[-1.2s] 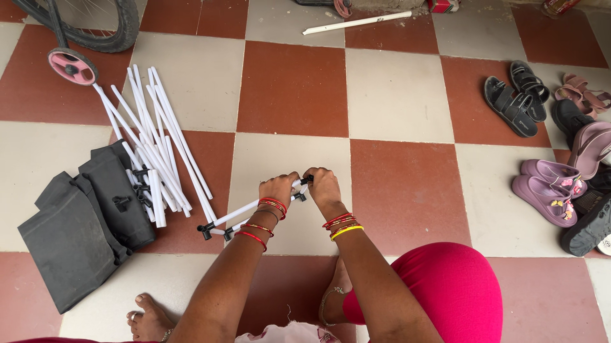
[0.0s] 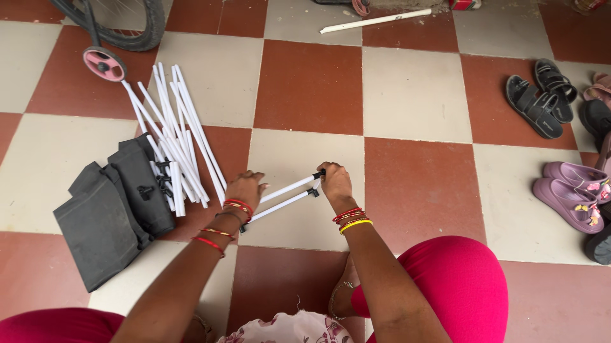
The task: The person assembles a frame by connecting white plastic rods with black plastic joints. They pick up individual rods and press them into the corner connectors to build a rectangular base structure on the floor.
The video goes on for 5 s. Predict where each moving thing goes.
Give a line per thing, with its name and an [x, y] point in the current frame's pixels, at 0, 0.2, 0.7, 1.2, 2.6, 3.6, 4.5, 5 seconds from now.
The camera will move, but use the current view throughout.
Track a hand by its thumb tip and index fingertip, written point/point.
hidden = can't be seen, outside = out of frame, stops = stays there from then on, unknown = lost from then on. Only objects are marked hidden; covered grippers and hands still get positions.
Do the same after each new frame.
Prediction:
white rod frame with black corner joints: [282, 197] [276, 202] [278, 201] [276, 202] [263, 204] [255, 209] [254, 208] [262, 198]
left hand: [268, 185]/[262, 176] [220, 202]/[216, 194] [229, 221]/[225, 217] [222, 217]/[221, 216] [183, 175]/[197, 185] [203, 176]/[202, 192] [218, 188]/[219, 190] [220, 178]/[223, 185]
right hand: [323, 176]/[319, 170] [324, 177]/[323, 169] [328, 180]/[327, 172] [324, 178]/[322, 172] [320, 139]/[317, 155] [294, 174]/[290, 176] [301, 171]/[303, 177] [312, 161]/[305, 168]

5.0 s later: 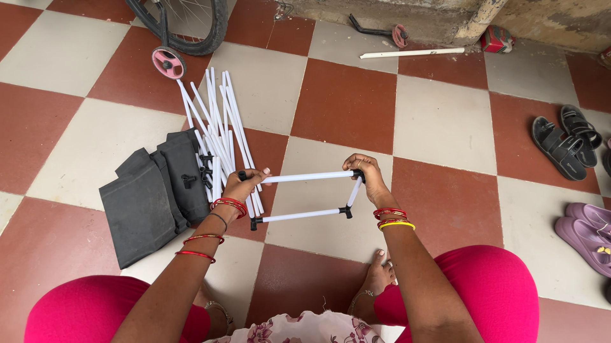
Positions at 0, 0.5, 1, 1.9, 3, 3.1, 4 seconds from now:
white rod frame with black corner joints: [303, 195] [306, 183] [299, 162] [299, 170] [287, 159] [286, 158] [291, 162]
left hand: [268, 173]/[268, 180] [280, 164]/[294, 171] [294, 183]/[293, 172] [267, 209]/[270, 209] [230, 216]/[233, 217] [229, 213]/[233, 215] [224, 198]/[225, 202]
right hand: [353, 167]/[346, 172] [341, 159]/[339, 156] [300, 193]/[299, 182] [285, 206]/[283, 200] [283, 199]/[279, 193] [281, 198]/[278, 192] [287, 202]/[282, 196]

